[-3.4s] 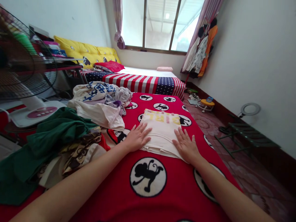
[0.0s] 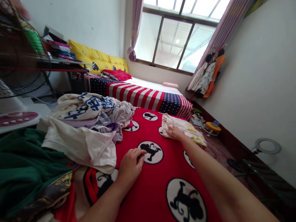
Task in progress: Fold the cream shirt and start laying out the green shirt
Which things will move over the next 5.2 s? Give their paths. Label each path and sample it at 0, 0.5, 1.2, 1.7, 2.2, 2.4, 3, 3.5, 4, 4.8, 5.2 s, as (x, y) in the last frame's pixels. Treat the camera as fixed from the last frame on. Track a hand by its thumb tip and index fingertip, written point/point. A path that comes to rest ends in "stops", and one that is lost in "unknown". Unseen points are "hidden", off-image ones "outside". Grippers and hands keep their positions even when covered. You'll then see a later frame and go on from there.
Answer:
cream shirt with yellow print: (184, 129) (187, 136) stops
green shirt: (27, 163) (27, 163) (27, 163) (27, 163) (5, 162) (23, 175) (169, 165) (176, 168) (168, 181) (171, 177) (169, 182)
left hand: (142, 156)/(147, 153) (142, 157)/(147, 155) (145, 163)/(149, 161) outside/(142, 210) (37, 188)/(47, 164) (72, 133)/(67, 123) (164, 194)/(161, 167) (139, 157)/(143, 151) (112, 147)/(119, 137) (163, 198)/(163, 159) (161, 194)/(168, 166)
right hand: (165, 130)/(166, 126) (147, 189)/(145, 172) (163, 180)/(161, 175) (163, 180)/(160, 176) (162, 180)/(158, 176) (162, 182)/(160, 174) (219, 178)/(209, 168) (222, 185)/(216, 175) (244, 195)/(251, 191) (203, 184)/(195, 180) (196, 199)/(189, 189)

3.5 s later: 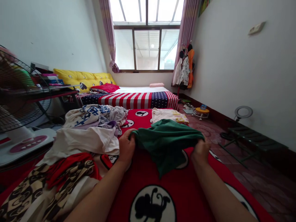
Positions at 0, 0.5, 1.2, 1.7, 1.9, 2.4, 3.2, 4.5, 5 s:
green shirt: (166, 142) (163, 152) (164, 148) (162, 151) (161, 149) (167, 189) (167, 177) (163, 170) (161, 149)
left hand: (134, 135)/(137, 132) (114, 134)/(117, 127) (156, 155)/(151, 133) (153, 151)/(153, 134) (129, 127)/(128, 125) (144, 143)/(140, 130) (137, 143)/(138, 129) unknown
right hand: (192, 137)/(189, 133) (204, 137)/(207, 134) (173, 134)/(171, 136) (166, 139)/(165, 139) (180, 132)/(180, 132) (165, 147)/(160, 145) (181, 135)/(186, 125) (171, 149)/(162, 154) (204, 122)/(194, 119)

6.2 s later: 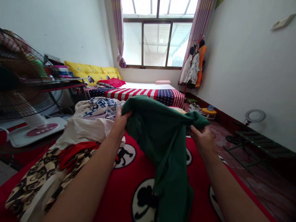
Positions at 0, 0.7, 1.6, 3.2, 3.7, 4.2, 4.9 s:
green shirt: (164, 139) (167, 140) (173, 132) (172, 172) (171, 178) (169, 169) (167, 180)
left hand: (135, 112)/(131, 106) (156, 162)/(161, 153) (137, 120)/(136, 122) (109, 196)/(110, 206) (135, 173)/(138, 173) (152, 134)/(151, 127) (132, 159)/(135, 158)
right hand: (190, 126)/(196, 118) (174, 166)/(175, 145) (214, 139)/(215, 136) (248, 186)/(254, 198) (222, 175)/(219, 177) unknown

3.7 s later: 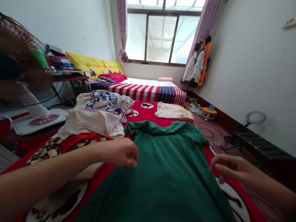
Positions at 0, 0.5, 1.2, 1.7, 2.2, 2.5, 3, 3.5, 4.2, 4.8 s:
green shirt: (166, 170) (166, 163) (163, 172) (166, 161) (170, 160) (162, 160) (159, 162) (168, 158) (168, 158) (163, 159)
left hand: (133, 164)/(135, 164) (150, 129)/(150, 122) (130, 151)/(133, 151) (143, 113)/(143, 107) (162, 136)/(158, 129) (160, 137)/(158, 130) (159, 138)/(158, 129) (162, 136)/(159, 129) (153, 133)/(155, 129) (138, 130)/(136, 120)

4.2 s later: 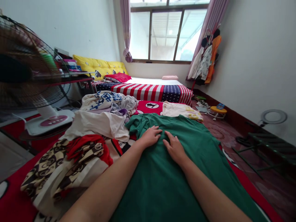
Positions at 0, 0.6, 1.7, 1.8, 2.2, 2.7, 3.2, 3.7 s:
green shirt: (176, 163) (171, 164) (173, 160) (174, 160) (173, 158) (173, 157) (170, 159) (170, 159)
left hand: (159, 135)/(161, 131) (143, 131)/(141, 121) (142, 113)/(140, 112) (145, 113)/(142, 111) (146, 116)/(146, 116) (159, 120)/(158, 115) (153, 126)/(147, 119) (164, 127)/(158, 121)
right hand: (163, 140)/(163, 132) (163, 141)/(164, 133) (155, 150)/(152, 141) (155, 150)/(152, 140) (155, 150)/(152, 140) (155, 150)/(152, 140) (157, 144)/(160, 134) (177, 136)/(182, 130)

